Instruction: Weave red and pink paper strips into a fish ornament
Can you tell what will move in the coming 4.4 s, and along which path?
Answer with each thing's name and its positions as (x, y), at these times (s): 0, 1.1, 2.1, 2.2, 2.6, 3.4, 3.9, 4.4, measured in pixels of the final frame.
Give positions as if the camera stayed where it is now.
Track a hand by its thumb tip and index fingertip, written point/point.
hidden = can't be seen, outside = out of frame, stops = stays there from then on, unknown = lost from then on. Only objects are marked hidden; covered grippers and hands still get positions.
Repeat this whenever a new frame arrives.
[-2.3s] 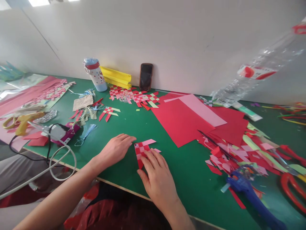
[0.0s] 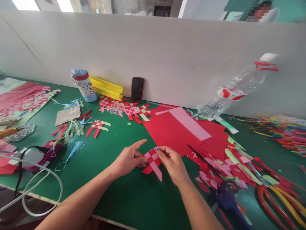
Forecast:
red and pink woven paper fish: (152, 160) (147, 160) (151, 152) (151, 151) (149, 151) (149, 152) (150, 152) (144, 162)
red and light green woven paper fish: (98, 125) (98, 125) (98, 125) (98, 125) (98, 125) (111, 130) (109, 129) (133, 150)
left hand: (146, 160)/(145, 140) (147, 157)/(144, 143) (133, 144)/(136, 137) (129, 144)/(132, 134) (122, 144)/(118, 131) (110, 127)/(108, 124) (109, 123)/(106, 121) (140, 140)/(136, 140)
right hand: (157, 150)/(154, 151) (152, 153)/(149, 154) (158, 148)/(158, 154) (158, 148)/(157, 153) (158, 149)/(159, 157) (158, 149)/(163, 159) (157, 149)/(159, 157) (151, 155)/(155, 165)

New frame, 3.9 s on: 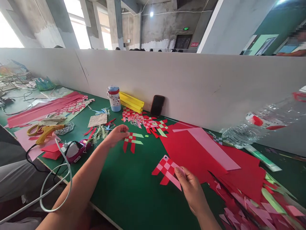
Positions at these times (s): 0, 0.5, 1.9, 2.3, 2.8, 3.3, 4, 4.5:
red and pink woven paper fish: (168, 168) (161, 177) (160, 175) (160, 175) (139, 152) (139, 152) (156, 186) (167, 188)
red and light green woven paper fish: (131, 138) (152, 163) (152, 155) (151, 154) (131, 138) (134, 140) (155, 161) (150, 158)
left hand: (131, 133)/(128, 131) (157, 154)/(153, 154) (156, 165)/(153, 146) (155, 164)/(153, 146) (134, 143)/(131, 128) (137, 145)/(134, 130) (157, 169)/(156, 149) (147, 156)/(154, 148)
right hand: (175, 167)/(176, 177) (168, 172)/(171, 184) (166, 171)/(170, 182) (166, 172)/(170, 183) (167, 172)/(166, 176) (169, 170)/(168, 169) (162, 179)/(162, 168) (170, 176)/(167, 173)

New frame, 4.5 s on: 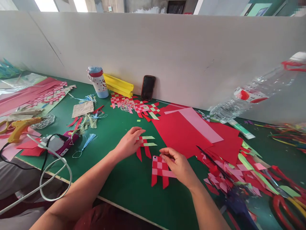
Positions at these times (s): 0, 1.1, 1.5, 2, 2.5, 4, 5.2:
red and pink woven paper fish: (160, 167) (146, 156) (147, 164) (148, 166) (151, 175) (144, 171) (144, 164)
red and light green woven paper fish: (142, 142) (140, 142) (141, 143) (140, 147) (140, 146) (139, 147) (138, 149)
left hand: (140, 140)/(147, 132) (132, 140)/(138, 138) (136, 143)/(139, 140) (137, 150)/(135, 143) (134, 144)/(137, 140) (131, 161)/(137, 151) (131, 165)/(139, 158)
right hand: (163, 155)/(160, 153) (153, 162)/(150, 154) (148, 180)/(147, 164) (152, 179)/(152, 163) (160, 178)/(157, 165) (153, 161)/(154, 158) (155, 167)/(150, 160)

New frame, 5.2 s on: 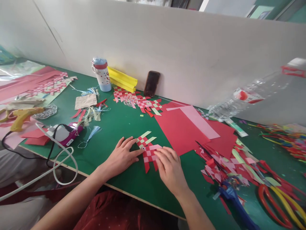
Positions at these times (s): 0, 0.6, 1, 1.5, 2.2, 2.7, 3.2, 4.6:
red and pink woven paper fish: (150, 155) (153, 155) (158, 158) (161, 155) (165, 157) (165, 161) (156, 159) (155, 159)
left hand: (136, 156)/(143, 150) (136, 157)/(142, 148) (139, 156)/(144, 148) (141, 161)/(145, 152) (139, 157)/(142, 151) (143, 168)/(147, 157) (145, 169)/(148, 158) (145, 161)/(149, 153)
right hand: (159, 158)/(154, 152) (155, 167)/(153, 160) (159, 170)/(159, 159) (161, 164)/(160, 155) (175, 163)/(173, 153) (167, 155)/(163, 152) (159, 149)/(156, 150) (177, 166)/(171, 160)

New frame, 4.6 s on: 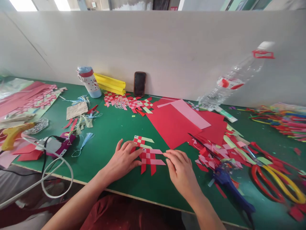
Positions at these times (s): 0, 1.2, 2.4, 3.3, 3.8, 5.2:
left hand: (139, 160)/(143, 151) (127, 153)/(128, 158) (138, 171)/(141, 155) (138, 171)/(141, 156) (138, 171)/(141, 156) (143, 163)/(145, 155)

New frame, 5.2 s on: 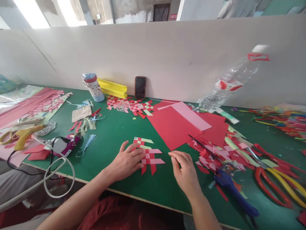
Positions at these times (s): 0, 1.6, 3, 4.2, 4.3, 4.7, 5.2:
left hand: (143, 163)/(146, 155) (146, 164)/(146, 154) (131, 140)/(134, 136) (135, 136)/(137, 134) (135, 137)/(137, 134) (135, 138)/(141, 136) (135, 137)/(142, 134)
right hand: (173, 157)/(168, 154) (172, 157)/(171, 154) (153, 170)/(148, 163) (145, 177)/(142, 167) (145, 177)/(142, 166) (146, 168)/(145, 157) (150, 167)/(148, 156)

